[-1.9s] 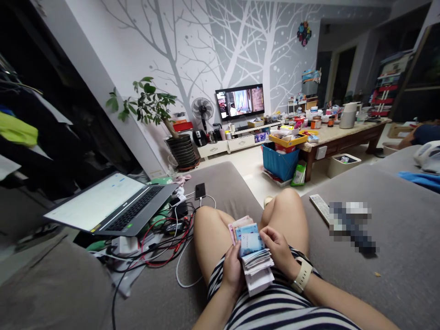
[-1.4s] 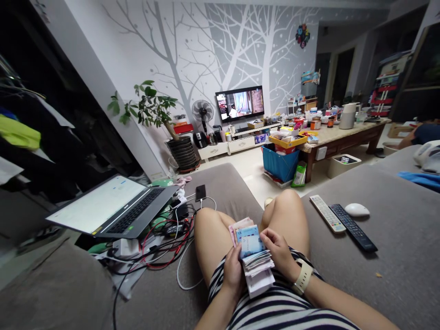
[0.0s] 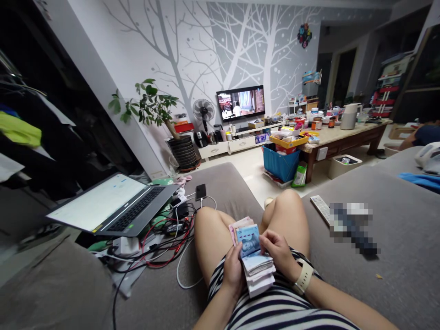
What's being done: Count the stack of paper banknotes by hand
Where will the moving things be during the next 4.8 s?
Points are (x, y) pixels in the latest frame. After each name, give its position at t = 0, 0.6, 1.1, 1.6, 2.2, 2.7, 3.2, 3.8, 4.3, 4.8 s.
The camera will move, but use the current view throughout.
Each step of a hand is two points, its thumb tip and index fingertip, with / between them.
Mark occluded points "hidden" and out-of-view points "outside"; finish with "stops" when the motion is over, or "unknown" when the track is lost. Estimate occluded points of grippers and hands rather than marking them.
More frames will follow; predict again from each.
stack of paper banknotes: (253, 256) (253, 255) (253, 256) (253, 255) (253, 256) (253, 255) (252, 247) (249, 242) (248, 241) (253, 233)
left hand: (244, 242)/(248, 237) (245, 241)/(249, 236) (243, 242)/(248, 238) (243, 242)/(248, 239) (243, 243)/(248, 238) (245, 242)/(248, 237) (245, 241)/(249, 237) (245, 243)/(250, 238) (244, 241)/(254, 240) (249, 230)/(256, 229)
right hand: (260, 236)/(262, 247) (261, 235)/(264, 242) (262, 234)/(262, 243) (263, 235)/(263, 244) (264, 234)/(262, 249) (256, 244)/(262, 240) (265, 237)/(262, 242) (254, 251)/(251, 241) (256, 242)/(250, 241) (275, 245)/(263, 248)

